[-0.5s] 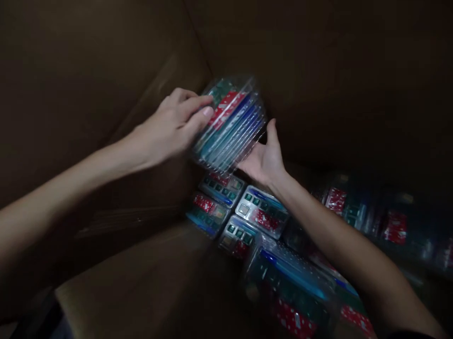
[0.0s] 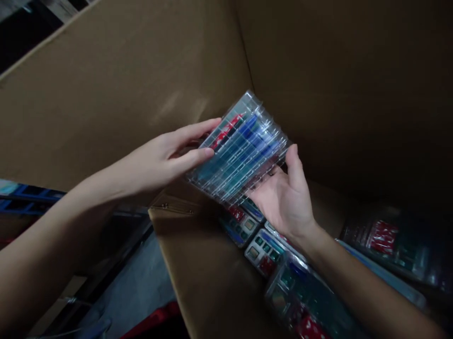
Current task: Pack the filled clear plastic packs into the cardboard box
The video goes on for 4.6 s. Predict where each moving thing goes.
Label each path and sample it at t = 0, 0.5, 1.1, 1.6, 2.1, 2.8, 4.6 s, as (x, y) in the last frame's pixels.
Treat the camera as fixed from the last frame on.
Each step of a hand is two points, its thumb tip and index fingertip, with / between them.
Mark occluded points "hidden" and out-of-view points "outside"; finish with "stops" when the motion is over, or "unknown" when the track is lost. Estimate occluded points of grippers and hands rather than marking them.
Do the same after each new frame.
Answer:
stack of filled clear plastic packs: (239, 149) (234, 144) (239, 130) (277, 152) (273, 169) (273, 173) (267, 169)
left hand: (215, 150)/(225, 123) (227, 169)/(224, 115) (225, 178)/(220, 102) (264, 172)/(271, 150) (270, 176)/(273, 161) (270, 177)/(268, 163) unknown
right hand: (291, 141)/(256, 136) (286, 139)/(245, 135) (293, 138)/(245, 137) (307, 150)/(283, 151) (291, 168)/(274, 165) unknown

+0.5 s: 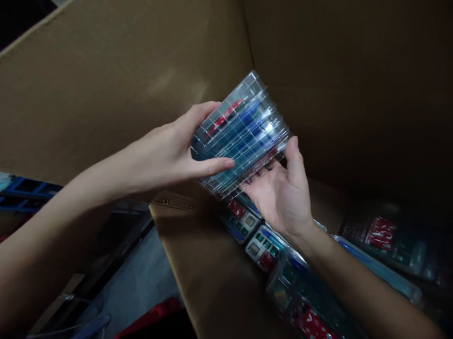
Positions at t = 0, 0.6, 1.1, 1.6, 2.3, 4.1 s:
stack of filled clear plastic packs: (241, 137) (247, 121) (280, 148) (274, 166) (274, 170) (268, 167)
left hand: (234, 162)/(230, 108) (233, 171)/(226, 94) (267, 167)/(274, 146) (271, 173)/(274, 158) (271, 174)/(269, 160) unknown
right hand: (293, 132)/(253, 128) (301, 131)/(254, 129) (310, 147)/(285, 148) (291, 165)/(275, 162) unknown

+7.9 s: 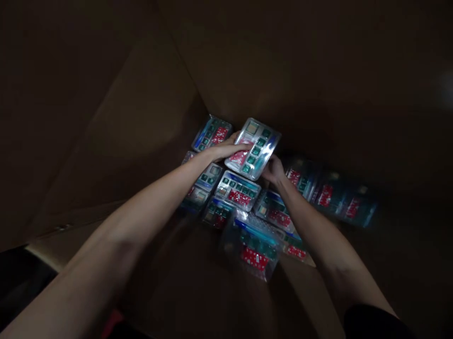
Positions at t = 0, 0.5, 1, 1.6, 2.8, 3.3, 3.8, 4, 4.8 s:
stack of filled clear plastic packs: (253, 149) (242, 152) stops
stack of filled clear plastic packs: (253, 246) (253, 246) (253, 246) (253, 246) (243, 245) (244, 245) (238, 245) (236, 245) (208, 244)
left hand: (253, 148)/(250, 133) (246, 152)/(241, 147) (242, 148)/(240, 132) (245, 160)/(237, 151) (229, 241)/(219, 208) (231, 239)/(223, 205) unknown
right hand: (264, 155)/(261, 155) (249, 156)/(247, 157) (250, 149)/(243, 150) (274, 185)/(277, 171) (245, 222)/(248, 223) unknown

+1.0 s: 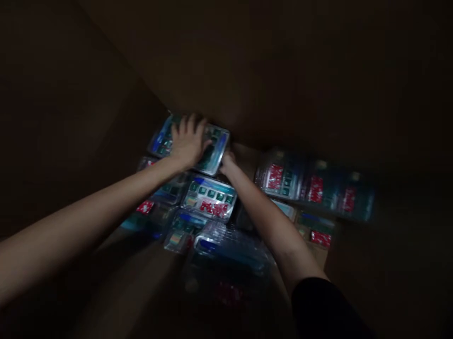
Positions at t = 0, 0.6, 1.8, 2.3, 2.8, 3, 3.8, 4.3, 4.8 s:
stack of filled clear plastic packs: (226, 273) (226, 273) (217, 273) (217, 273) (209, 273) (206, 274) (93, 306) hidden hidden
left hand: (209, 143)/(205, 124) (206, 152)/(201, 145) (195, 271)/(187, 222) (198, 266)/(191, 218) unknown
right hand: (224, 145)/(215, 148) (253, 182)/(255, 165) (217, 237)/(228, 236) unknown

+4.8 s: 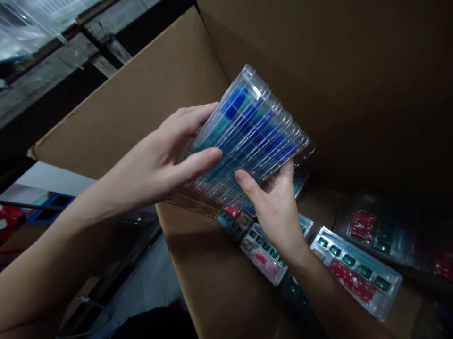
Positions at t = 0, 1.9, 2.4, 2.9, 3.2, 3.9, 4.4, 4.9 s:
stack of filled clear plastic packs: (248, 137) (264, 147) (324, 194) (319, 197) (319, 197) (318, 197) (316, 202) (315, 198)
right hand: (239, 168)/(272, 131) (316, 161)/(291, 154) (354, 191)/(338, 188) (333, 198)/(325, 200) (340, 195)/(326, 199) (340, 193)/(315, 191) (332, 198)/(322, 199) (325, 199)/(340, 203)

